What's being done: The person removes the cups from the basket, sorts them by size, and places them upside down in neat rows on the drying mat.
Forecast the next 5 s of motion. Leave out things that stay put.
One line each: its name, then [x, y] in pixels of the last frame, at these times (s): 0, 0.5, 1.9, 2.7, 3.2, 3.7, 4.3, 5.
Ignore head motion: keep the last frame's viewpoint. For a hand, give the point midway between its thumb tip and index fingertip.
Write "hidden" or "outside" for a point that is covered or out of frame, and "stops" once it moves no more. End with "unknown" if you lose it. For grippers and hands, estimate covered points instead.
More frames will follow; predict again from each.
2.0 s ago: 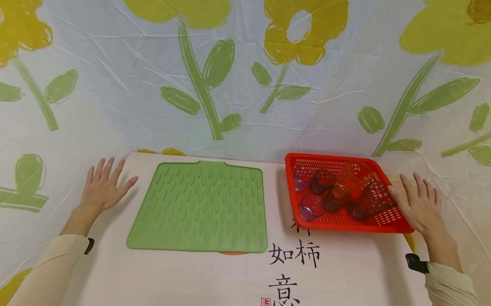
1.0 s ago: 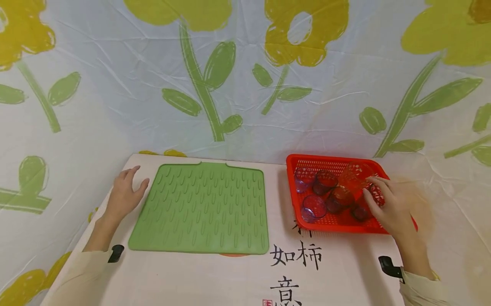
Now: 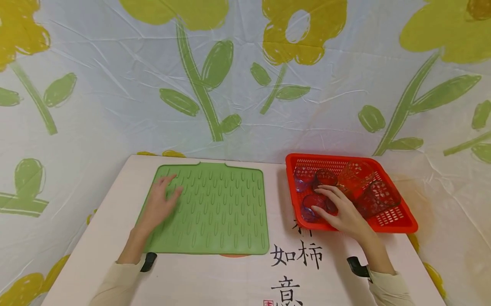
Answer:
small clear blue cup: [311, 208] [313, 207] [315, 201] [295, 184] [267, 185] [253, 185] [245, 188] [239, 193]
left hand: [179, 182] [190, 184] [207, 187] [226, 184] [240, 187] [245, 192] [241, 194] [233, 191]
right hand: [316, 203] [307, 207] [309, 200] [290, 181] [262, 182] [248, 182] [247, 180] [240, 194]

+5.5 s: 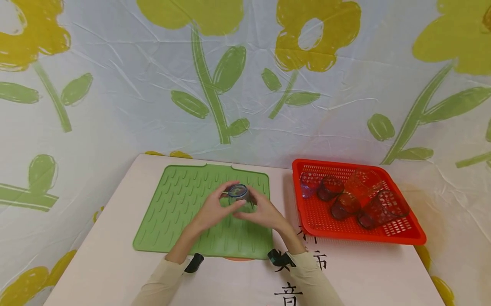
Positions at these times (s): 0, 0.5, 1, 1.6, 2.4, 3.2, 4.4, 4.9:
small clear blue cup: [239, 197] [239, 191] [237, 181] [230, 171] [210, 169] [200, 172] [183, 179] [184, 179]
left hand: [242, 193] [228, 188] [207, 187] [181, 187] [160, 194] stops
right hand: [236, 202] [235, 192] [233, 182] [228, 171] [208, 168] [197, 170] [181, 177] [184, 180]

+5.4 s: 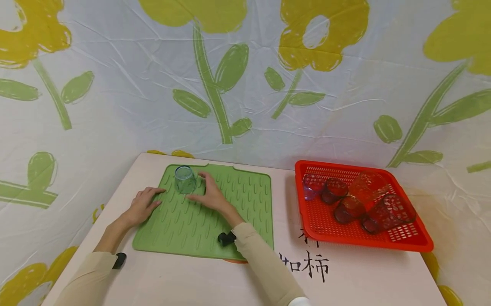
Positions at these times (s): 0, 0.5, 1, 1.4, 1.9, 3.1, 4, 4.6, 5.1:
right hand: [193, 184] [203, 187] [219, 185] [239, 182] [274, 180] [341, 195] [346, 204] [344, 208] [341, 208]

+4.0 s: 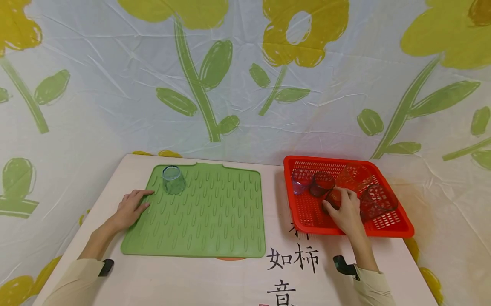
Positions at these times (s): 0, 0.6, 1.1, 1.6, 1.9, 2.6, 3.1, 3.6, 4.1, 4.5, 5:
small dark gray-green cup: [333, 201] [330, 201] [330, 202] [334, 196] [333, 191] [318, 184] [298, 181] [277, 181] [260, 185] [246, 188] [235, 191]
left hand: [151, 198] [150, 198] [151, 199] [150, 199] [150, 199] [151, 196] [163, 193] [184, 193] [207, 193] [224, 195] [232, 195]
right hand: [333, 197] [332, 201] [328, 201] [330, 192] [330, 187] [315, 180] [295, 177] [274, 178] [256, 182] [242, 186] [232, 188]

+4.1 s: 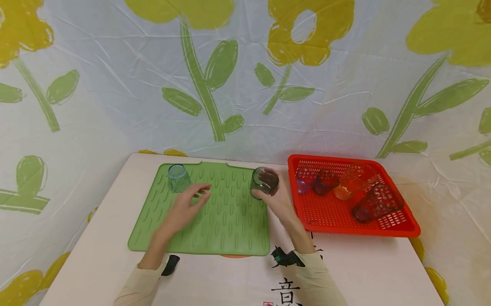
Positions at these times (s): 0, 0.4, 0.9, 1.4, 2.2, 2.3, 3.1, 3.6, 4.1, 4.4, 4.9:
small dark gray-green cup: [264, 183] [250, 186] [240, 189] [239, 190] [241, 193] [240, 194] [239, 195] [238, 186] [229, 177] [224, 175] [214, 174]
left hand: [211, 191] [228, 193] [236, 193] [238, 195] [236, 192] [235, 192] [245, 194] [214, 189] [187, 194] [174, 196] [158, 200]
right hand: [260, 180] [246, 184] [237, 186] [240, 185] [245, 192] [244, 194] [234, 196] [233, 185] [225, 176] [220, 173] [211, 172]

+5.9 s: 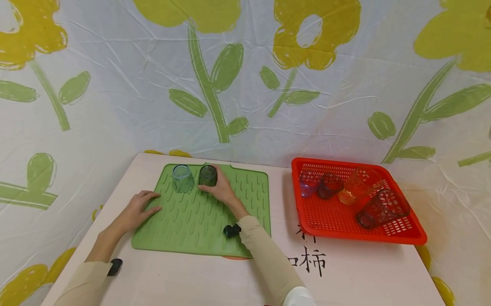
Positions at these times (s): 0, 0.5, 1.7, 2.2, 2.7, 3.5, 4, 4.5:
right hand: [205, 176] [210, 178] [257, 162] [293, 161] [309, 173] [308, 180] [308, 176] [307, 170]

